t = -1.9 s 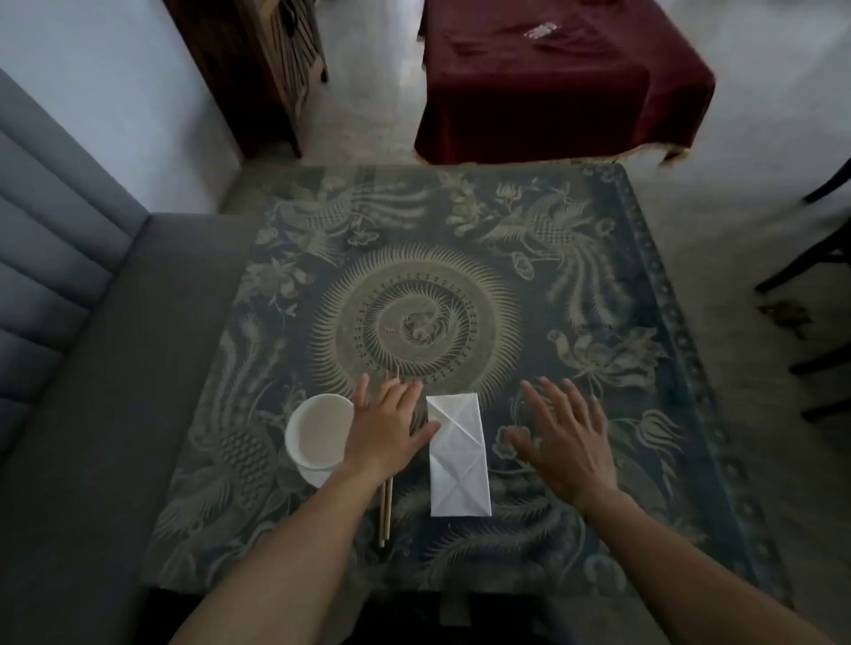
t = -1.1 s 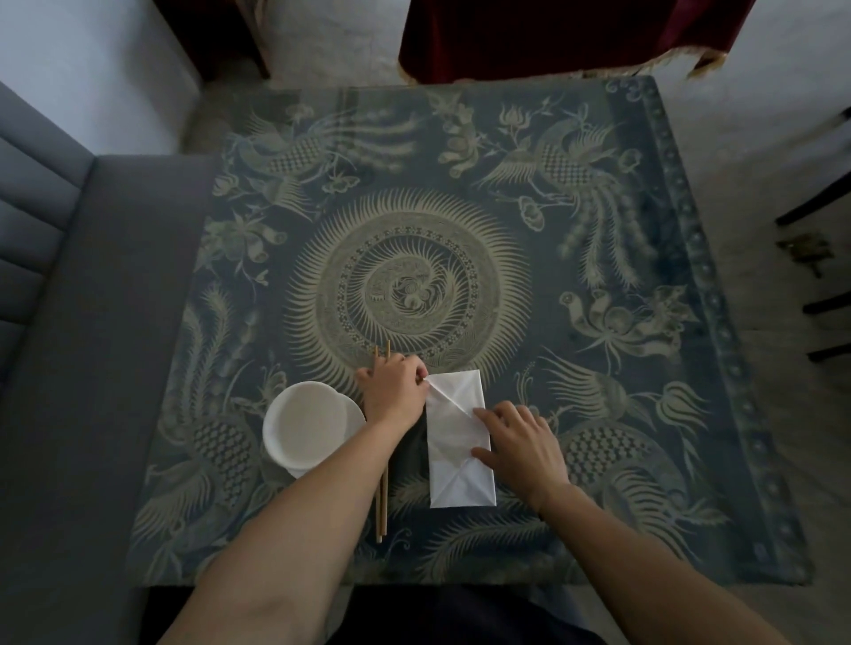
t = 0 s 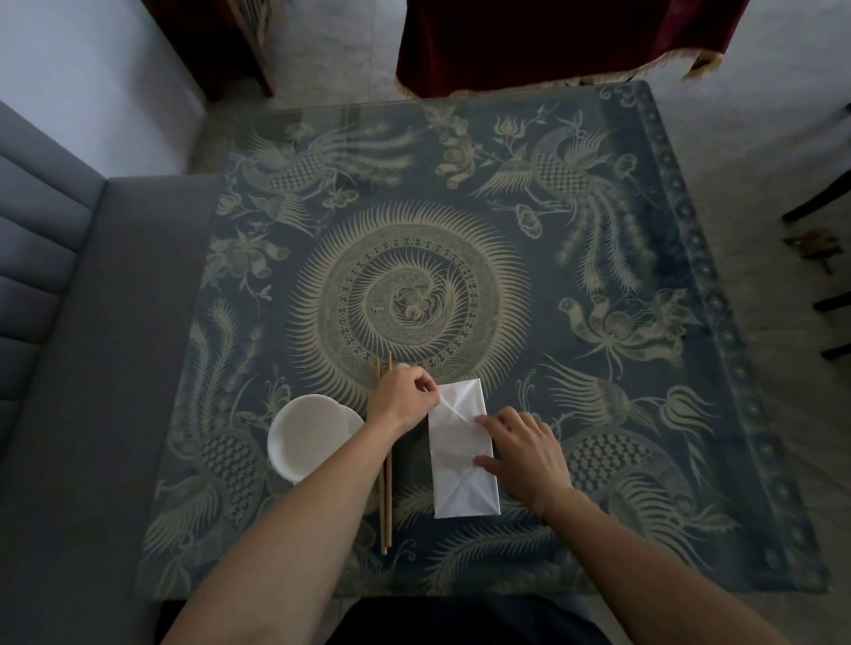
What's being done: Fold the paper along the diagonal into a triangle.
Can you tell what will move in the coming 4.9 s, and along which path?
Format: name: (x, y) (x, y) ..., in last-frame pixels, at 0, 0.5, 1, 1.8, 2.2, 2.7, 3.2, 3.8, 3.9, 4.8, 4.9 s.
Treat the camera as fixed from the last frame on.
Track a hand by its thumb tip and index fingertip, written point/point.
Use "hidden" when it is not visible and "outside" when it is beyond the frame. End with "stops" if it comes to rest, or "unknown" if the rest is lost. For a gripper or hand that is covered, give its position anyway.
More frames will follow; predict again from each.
white paper napkin: (461, 448) (465, 470) (485, 452) (548, 453) (536, 451) (540, 452) (549, 449) (543, 446) stops
left hand: (436, 393)/(435, 394) (466, 398)/(462, 383) (467, 430)/(464, 412) (518, 476)/(506, 405) (535, 478)/(522, 404) (518, 510)/(497, 405) (547, 474)/(542, 416) (554, 449)/(539, 401) (548, 449)/(534, 401) (543, 480)/(521, 428) (538, 478)/(515, 427)
right hand: (473, 458)/(478, 414) (439, 427)/(479, 419) (521, 424)/(523, 430) (595, 422)/(596, 408) (536, 457)/(554, 395) (552, 503)/(576, 408) (551, 485)/(568, 429) (551, 455)/(561, 412) (548, 455)/(564, 413) (554, 430)/(564, 388) (550, 428)/(565, 385)

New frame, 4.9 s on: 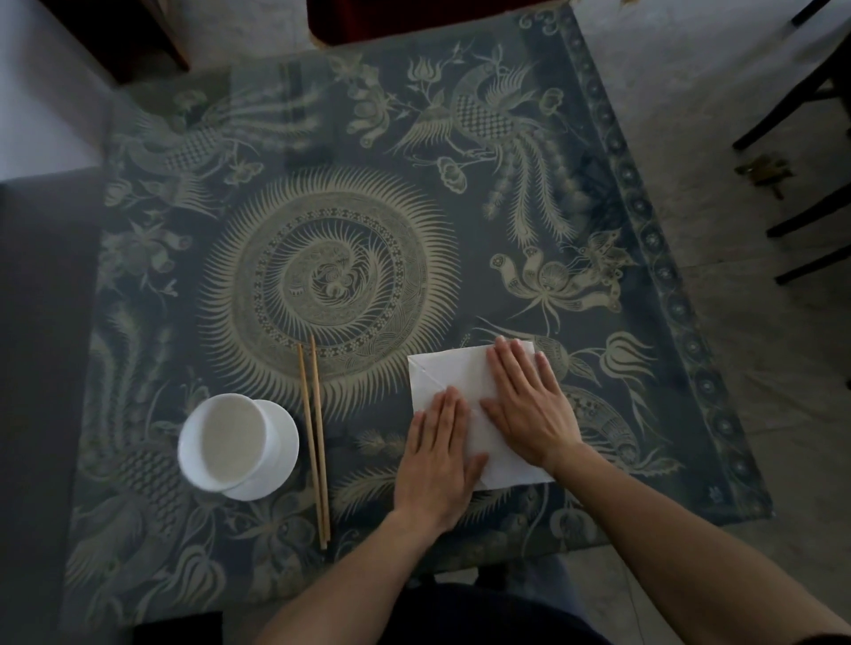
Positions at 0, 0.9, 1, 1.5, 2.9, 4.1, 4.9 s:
white paper napkin: (477, 415) (478, 417) (481, 419) (480, 420) (480, 408) (479, 436) (482, 415)
left hand: (480, 448)/(452, 399) (441, 404)/(430, 363) (456, 366)/(456, 336) (534, 338)/(539, 329) (511, 350)/(516, 346) (449, 437)/(455, 432) (446, 389)/(475, 335)
right hand: (488, 394)/(501, 347) (526, 382)/(555, 343) (539, 396)/(567, 362) (495, 489)/(486, 450) (473, 480)/(475, 428) (476, 511)/(477, 464) (538, 415)/(542, 429)

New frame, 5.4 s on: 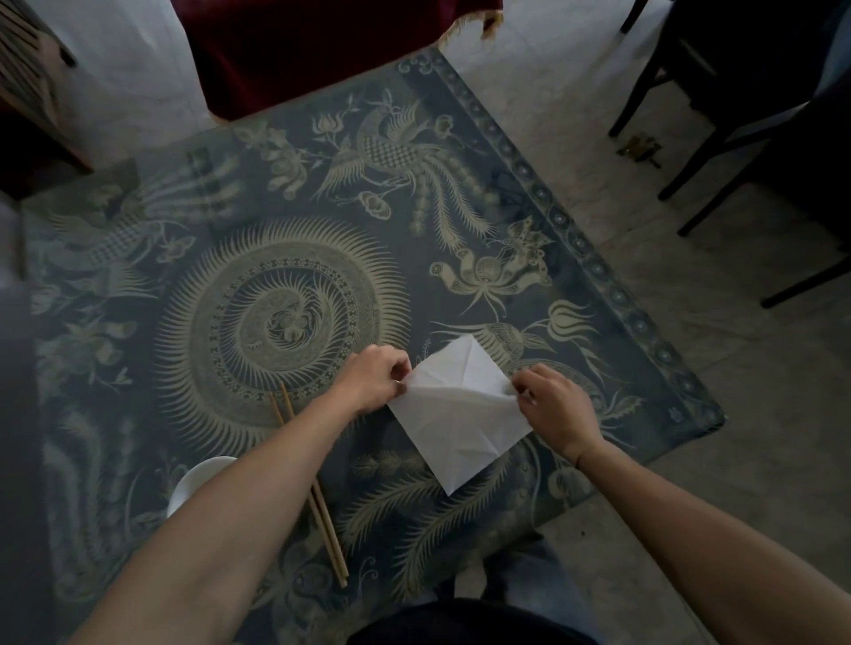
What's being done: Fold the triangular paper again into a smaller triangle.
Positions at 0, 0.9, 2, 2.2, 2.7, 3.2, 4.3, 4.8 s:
white paper napkin: (460, 411) (450, 438) (456, 443) (461, 439) (458, 447) (462, 440) (456, 442) (451, 447)
left hand: (402, 389)/(405, 381) (376, 410)/(388, 405) (428, 451)/(440, 422) (450, 471)/(449, 419) (399, 453)/(386, 408) (449, 461)/(441, 412) (431, 529)/(428, 474) (413, 495)/(407, 444)
right hand: (527, 394)/(514, 389) (517, 438)/(510, 433) (486, 469)/(479, 423) (466, 473)/(475, 418) (525, 470)/(543, 423) (471, 474)/(482, 420) (483, 534)/(471, 474) (492, 474)/(482, 439)

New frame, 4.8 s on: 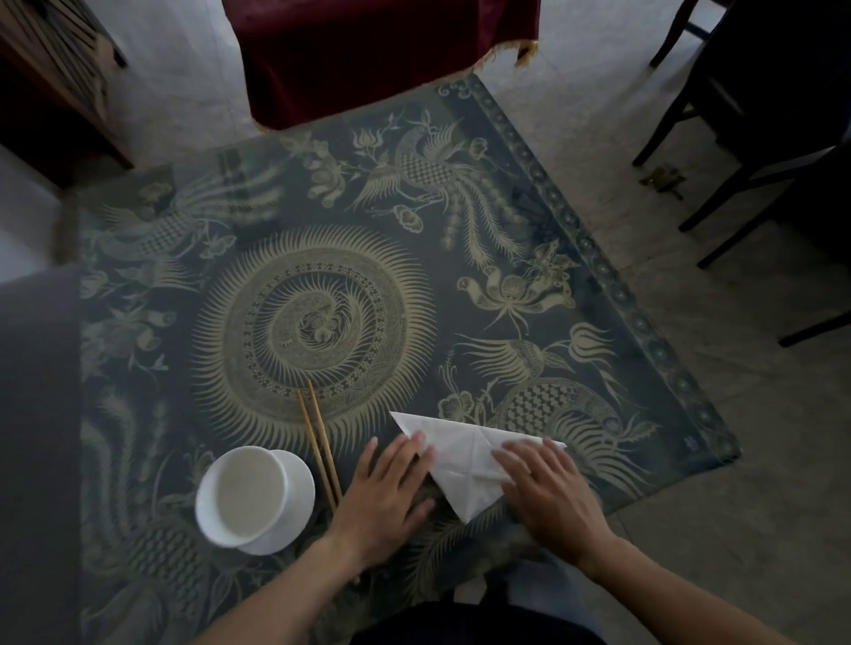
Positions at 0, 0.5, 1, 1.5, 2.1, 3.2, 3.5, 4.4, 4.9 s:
white paper napkin: (469, 456) (464, 459) (463, 475) (457, 452) (430, 416) (439, 431) (442, 433) (430, 439) (431, 440)
left hand: (429, 499)/(426, 449) (414, 410)/(416, 395) (416, 416)/(423, 399) (421, 403)/(417, 394) (421, 359)/(420, 353) (448, 473)/(453, 466) (456, 480)/(455, 474) (398, 454)/(402, 415) (403, 470)/(388, 431)
right hand: (508, 486)/(500, 451) (470, 442)/(473, 421) (468, 449)/(470, 442) (463, 430)/(470, 430) (467, 486)/(455, 451) (497, 512)/(480, 485) (500, 515)/(480, 484) (443, 465)/(443, 406) (449, 474)/(449, 413)

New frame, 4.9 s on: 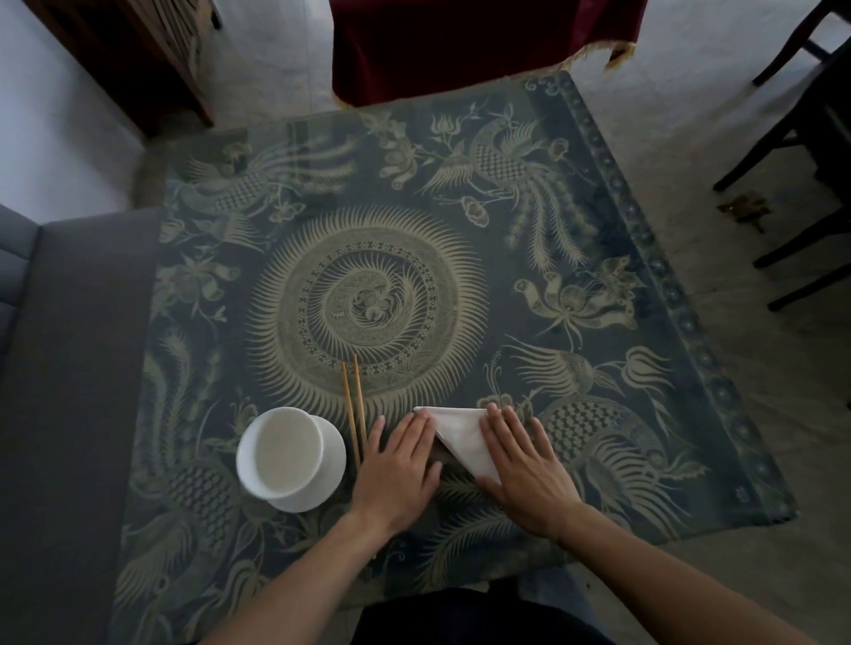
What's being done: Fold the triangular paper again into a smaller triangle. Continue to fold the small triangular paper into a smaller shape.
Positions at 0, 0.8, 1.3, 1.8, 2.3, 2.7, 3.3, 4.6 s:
white paper napkin: (465, 436) (476, 437) (485, 440) (478, 437) (466, 437) (470, 442) (469, 443) (449, 426)
left hand: (434, 460)/(423, 419) (468, 457)/(457, 407) (480, 466)/(477, 411) (490, 477)/(487, 421) (450, 451)/(428, 405) (442, 455)/(429, 408) (443, 419)/(433, 391) (436, 394)/(439, 381)
right hand: (479, 473)/(488, 413) (491, 458)/(499, 408) (497, 489)/(511, 418) (479, 491)/(490, 415) (474, 475)/(490, 413) (492, 481)/(499, 426) (501, 487)/(487, 447) (487, 437)/(489, 410)

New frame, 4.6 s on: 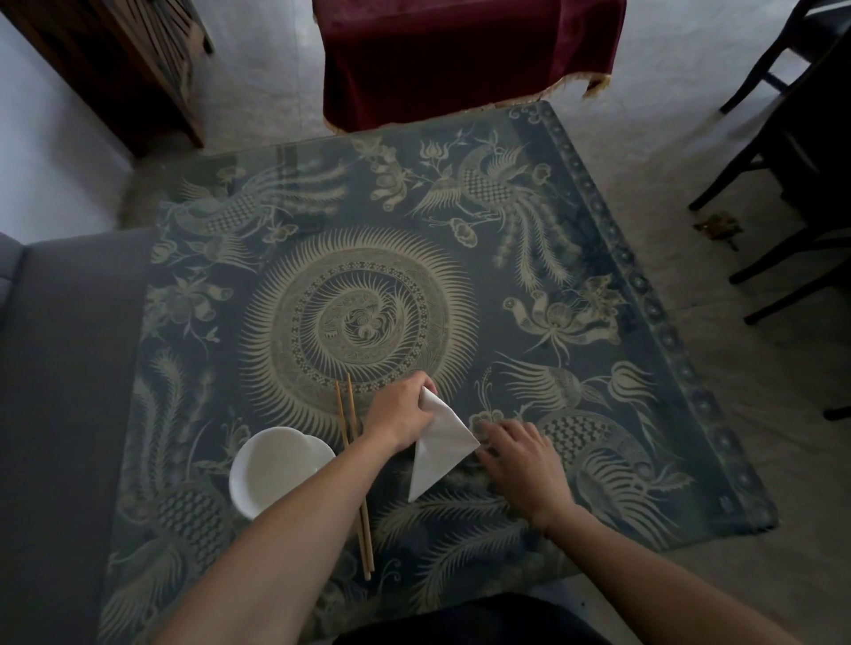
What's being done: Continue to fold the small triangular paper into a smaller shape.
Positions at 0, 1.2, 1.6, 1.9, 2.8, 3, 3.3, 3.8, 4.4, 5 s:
left hand: (428, 412)/(432, 399) (424, 462)/(428, 452) (437, 497)/(431, 473) (438, 506)/(431, 481) (461, 503)/(444, 444) (459, 503)/(441, 444) (450, 507)/(434, 448) (462, 500)/(442, 439) (443, 521)/(444, 459) (454, 515)/(452, 452)
right hand: (479, 453)/(481, 426) (481, 449)/(474, 431) (482, 479)/(465, 447) (481, 482)/(466, 449) (457, 504)/(457, 445) (457, 505)/(459, 448) (461, 507)/(462, 451) (467, 497)/(463, 437) (470, 492)/(464, 435) (472, 490)/(464, 433)

